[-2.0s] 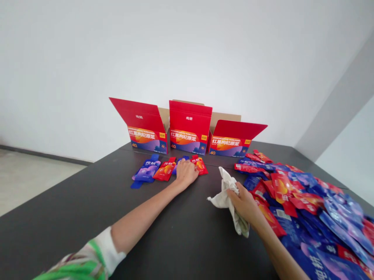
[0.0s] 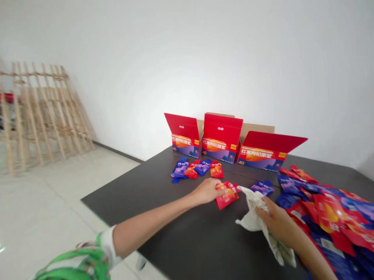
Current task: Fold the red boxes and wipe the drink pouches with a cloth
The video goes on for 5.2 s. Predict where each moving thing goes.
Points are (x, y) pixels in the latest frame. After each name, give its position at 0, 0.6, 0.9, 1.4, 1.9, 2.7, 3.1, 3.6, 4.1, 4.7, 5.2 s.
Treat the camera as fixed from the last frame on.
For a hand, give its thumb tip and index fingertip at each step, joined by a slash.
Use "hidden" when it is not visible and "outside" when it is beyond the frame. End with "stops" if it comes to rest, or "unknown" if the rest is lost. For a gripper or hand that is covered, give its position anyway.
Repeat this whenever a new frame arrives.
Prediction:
white cloth: (257, 218) (232, 210) (237, 209) (224, 223) (239, 210) (238, 205) (251, 207) (255, 210) (242, 232) (236, 224) (240, 204)
red drink pouch: (227, 194) (221, 222) (224, 220) (223, 210) (229, 216) (232, 226) (232, 210) (207, 162) stops
blue drink pouch: (262, 188) (262, 188) (262, 188) (262, 188) (262, 188) (262, 188) (262, 188) (262, 188) (264, 185) (226, 221) (228, 205)
left hand: (228, 194)/(223, 194) (217, 223)/(218, 226) (218, 224)/(219, 226) (220, 221)/(218, 225) (222, 214)/(217, 224) (223, 219)/(223, 228) (226, 204)/(221, 212) (212, 167)/(209, 166) (268, 201)/(272, 187) (232, 242)/(238, 221) (230, 219)/(232, 205)
right hand: (258, 208)/(256, 199) (228, 216)/(229, 207) (231, 217)/(232, 208) (230, 218)/(232, 210) (236, 213)/(239, 207) (235, 209)/(237, 201) (253, 205)/(256, 202) (258, 205)/(259, 202) (251, 230)/(247, 220) (243, 217)/(243, 209) (237, 207)/(239, 201)

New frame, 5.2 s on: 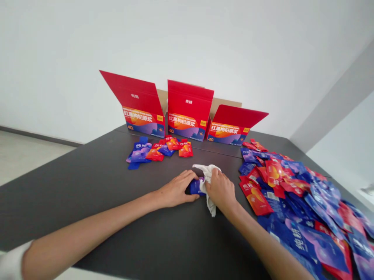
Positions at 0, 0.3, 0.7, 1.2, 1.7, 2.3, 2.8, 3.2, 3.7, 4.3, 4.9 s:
white cloth: (209, 183) (212, 179) (204, 181) (206, 182) (200, 182) (203, 180) (196, 185) (195, 186) (202, 182) (199, 183) (231, 172)
blue drink pouch: (197, 186) (200, 181) (196, 179) (196, 177) (194, 176) (195, 174) (212, 173) (212, 173) (196, 175) (194, 172) (202, 152)
left hand: (198, 199)/(201, 185) (199, 191)/(201, 179) (202, 189)/(202, 178) (201, 188)/(202, 176) (199, 185)/(199, 175) (199, 186)/(199, 173) (198, 184)/(200, 176) (198, 185)/(200, 178) (199, 186)/(200, 174) (200, 185)/(201, 174) (202, 160)/(197, 153)
right hand: (205, 186)/(208, 180) (208, 181)/(210, 176) (206, 180)/(209, 175) (207, 180)/(210, 176) (203, 179)/(206, 174) (205, 177)/(207, 173) (201, 179)/(203, 175) (201, 181)/(203, 176) (205, 176)/(208, 171) (203, 177)/(204, 171) (232, 168)/(233, 168)

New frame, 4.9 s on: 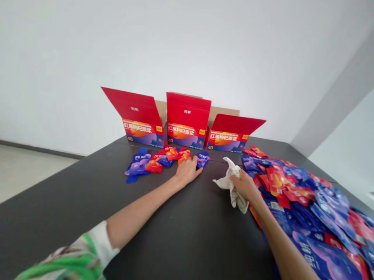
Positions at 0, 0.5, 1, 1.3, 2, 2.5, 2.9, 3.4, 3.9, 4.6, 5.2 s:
white cloth: (232, 180) (215, 198) (214, 203) (216, 200) (221, 203) (206, 206) (210, 209) (204, 207) (216, 191) (213, 190) (208, 196)
blue drink pouch: hidden (251, 162) (248, 161) (240, 161) (208, 211) (198, 203) (198, 203) (200, 196) (205, 200) (204, 201) (201, 201)
left hand: (202, 169)/(197, 162) (240, 166)/(237, 153) (249, 169)/(250, 161) (233, 163)/(238, 164) (202, 219)/(209, 195) (203, 221)/(204, 197) (203, 220)/(202, 197) (198, 205)/(198, 198) stops
right hand: (233, 176)/(234, 176) (218, 196)/(220, 188) (218, 197)/(220, 186) (220, 197)/(221, 188) (224, 194)/(224, 187) (206, 206)/(208, 197) (211, 207)/(213, 198) (207, 204)/(209, 196) (212, 194)/(216, 189) (209, 192)/(213, 187) (209, 194)/(211, 188)

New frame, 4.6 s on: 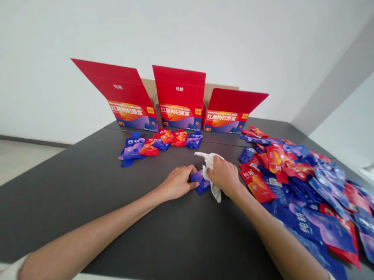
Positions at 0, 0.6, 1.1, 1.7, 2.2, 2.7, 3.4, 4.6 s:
white cloth: (210, 171) (205, 176) (215, 173) (235, 181) (234, 182) (230, 180) (245, 185) (208, 183)
blue drink pouch: (201, 181) (198, 181) (202, 180) (210, 141) stops
blue drink pouch: hidden hidden hidden hidden hidden (256, 140) (227, 162) (193, 187)
left hand: (196, 185)/(196, 177) (195, 184)/(194, 178) (196, 184)/(196, 177) (202, 138)/(204, 136) (211, 141)/(207, 136) (252, 142)/(252, 137) (214, 160)/(218, 158) (194, 190)/(194, 185)
right hand: (206, 173)/(210, 168) (206, 175)/(208, 169) (217, 169)/(220, 166) (234, 177)/(236, 170) (236, 177)/(237, 171) (234, 178)/(235, 169) (241, 172)/(241, 170) (208, 180)/(211, 173)

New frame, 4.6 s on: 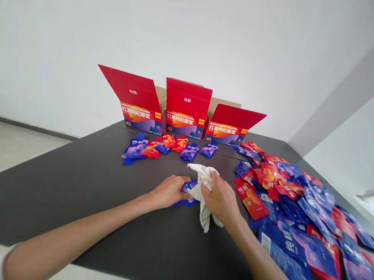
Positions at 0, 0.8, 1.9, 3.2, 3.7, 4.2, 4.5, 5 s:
white cloth: (204, 191) (196, 192) (206, 184) (205, 188) (207, 183) (197, 192) (197, 190) (207, 182)
blue drink pouch: (189, 193) (186, 198) (194, 194) (189, 191) (198, 187) (207, 178) (207, 177) (198, 187)
left hand: (189, 195)/(190, 191) (191, 194)/(190, 193) (191, 191)/(190, 193) (190, 201)/(195, 190) (191, 195)/(189, 198) stops
right hand: (204, 187)/(207, 181) (201, 186)/(204, 180) (206, 184)/(209, 179) (210, 183)/(212, 179) (205, 184)/(208, 178) (203, 187)/(204, 180) (203, 188)/(202, 181) (210, 182)/(211, 176)

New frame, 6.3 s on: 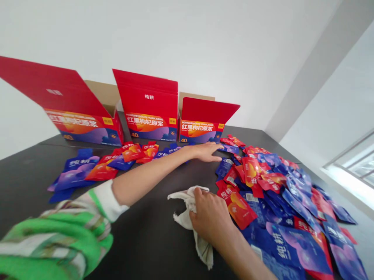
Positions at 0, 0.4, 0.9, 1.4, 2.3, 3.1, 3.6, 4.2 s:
white cloth: (189, 216) (190, 215) (193, 212) (212, 199) (198, 206) (152, 246) (170, 225) (160, 237)
blue drink pouch: (224, 167) (223, 168) (206, 164) (151, 253) (161, 250) (174, 223) (158, 220) (173, 211)
left hand: (220, 161)/(224, 150) (229, 179)/(229, 161) (203, 158)/(200, 156) outside/(170, 245) outside/(149, 235) (146, 237)/(152, 237) (154, 227)/(155, 229) (154, 226)/(156, 227)
right hand: (196, 210)/(197, 198) (196, 209)/(198, 197) (200, 203)/(201, 194) (213, 187)/(216, 185) (197, 195)/(199, 185) (160, 236)/(163, 220) (174, 217)/(176, 207) (172, 225)/(173, 213)

